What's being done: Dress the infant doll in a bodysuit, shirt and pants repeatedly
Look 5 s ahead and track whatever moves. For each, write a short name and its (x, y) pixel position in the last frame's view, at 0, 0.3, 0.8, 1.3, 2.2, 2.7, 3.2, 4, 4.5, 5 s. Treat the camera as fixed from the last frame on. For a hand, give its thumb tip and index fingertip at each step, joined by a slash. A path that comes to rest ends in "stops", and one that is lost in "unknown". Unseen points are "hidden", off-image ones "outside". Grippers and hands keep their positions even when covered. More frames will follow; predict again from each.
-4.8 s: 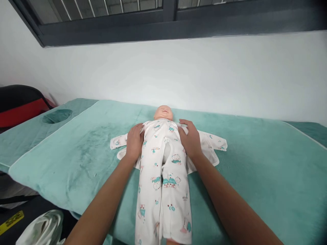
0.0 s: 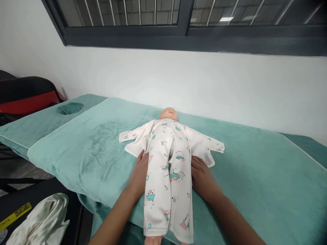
right hand: (186, 170)/(181, 172) (187, 172)/(184, 174) (171, 170)/(165, 161) (171, 172)/(168, 159) (200, 187)/(179, 183) (201, 189)/(180, 180) (198, 186)/(179, 180) (211, 160)/(215, 159) (210, 156)/(210, 159) (169, 166)/(171, 171)

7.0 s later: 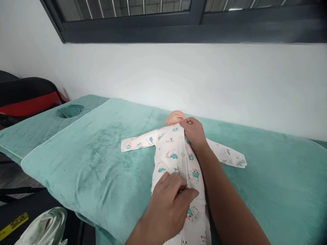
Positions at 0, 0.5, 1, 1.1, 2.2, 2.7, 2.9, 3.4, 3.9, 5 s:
left hand: (184, 193)/(195, 194) (177, 181)/(188, 184) (181, 124)/(179, 132) (180, 124)/(180, 130) (181, 125)/(179, 124) (179, 128)/(179, 122) (179, 128)/(179, 122) (175, 127)/(181, 124) (173, 127)/(180, 126) (182, 139)/(180, 141)
right hand: (182, 124)/(183, 125) (185, 125)/(187, 129) (182, 133)/(185, 136) (183, 131)/(186, 136) (180, 126)/(179, 127) (175, 133)/(177, 128) (178, 129)/(179, 126) (182, 128)/(182, 126) (180, 130)/(180, 126) (182, 141)/(187, 145)

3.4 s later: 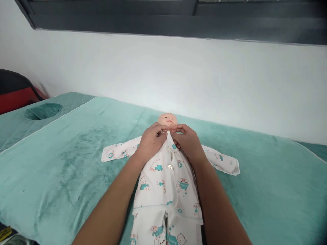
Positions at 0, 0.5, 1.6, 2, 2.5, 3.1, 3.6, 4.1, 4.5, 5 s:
left hand: (165, 133)/(172, 129) (163, 133)/(171, 132) (171, 149)/(170, 151) (170, 149)/(167, 149) (173, 148)/(172, 149) (172, 150)/(172, 149) (172, 146)/(170, 145) (174, 147)/(170, 146) (173, 146)/(172, 146) (173, 145)/(173, 144)
right hand: (173, 134)/(173, 131) (171, 136)/(171, 131) (172, 151)/(177, 156) (175, 147)/(176, 154) (177, 144)/(176, 151) (176, 144)/(176, 152) (175, 144)/(176, 152) (174, 144)/(174, 151) (177, 146)/(175, 151) (169, 153)/(171, 148)

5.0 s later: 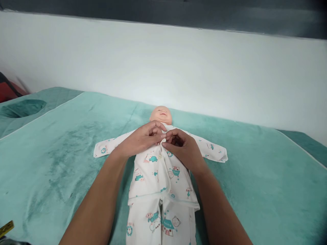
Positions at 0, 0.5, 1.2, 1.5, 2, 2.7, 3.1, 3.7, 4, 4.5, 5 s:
left hand: (166, 135)/(166, 135) (162, 139)/(166, 135) (164, 137)/(165, 136) (165, 136)/(164, 135) (165, 149)/(162, 151) (158, 154)/(158, 151) (159, 159)/(160, 154) (167, 161)/(165, 161) (166, 161)/(162, 163) (166, 158)/(162, 158) (168, 157)/(164, 154)
right hand: (163, 144)/(165, 139) (166, 140)/(167, 140) (167, 139)/(168, 138) (170, 136)/(170, 137) (165, 149)/(170, 155) (161, 169)/(162, 165) (167, 165)/(166, 168) (170, 155)/(176, 161) (168, 154)/(174, 160) stops

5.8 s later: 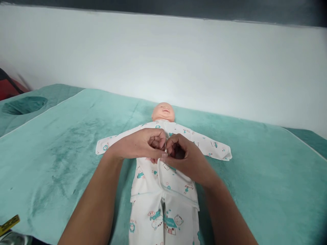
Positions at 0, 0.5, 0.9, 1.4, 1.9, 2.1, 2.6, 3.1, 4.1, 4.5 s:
white printed baby shirt: (163, 157) (164, 157) (164, 159) (167, 161) (168, 164) (167, 169) (165, 167) (162, 164) (165, 161) (166, 160)
left hand: (166, 156)/(160, 148) (166, 153)/(160, 149) (167, 153)/(164, 150) (139, 201)/(139, 193) (131, 209)/(136, 204) (130, 214)/(130, 217) (128, 211)/(130, 213) (123, 199)/(127, 200) (132, 183)/(138, 180) (137, 169)/(140, 174)
right hand: (163, 157)/(169, 152) (168, 158)/(167, 149) (178, 139)/(177, 143) (182, 192)/(192, 191) (197, 216)/(191, 206) (208, 217)/(202, 218) (209, 221)/(204, 212) (213, 201)/(205, 191) (187, 198)/(185, 207) (192, 157)/(193, 168)

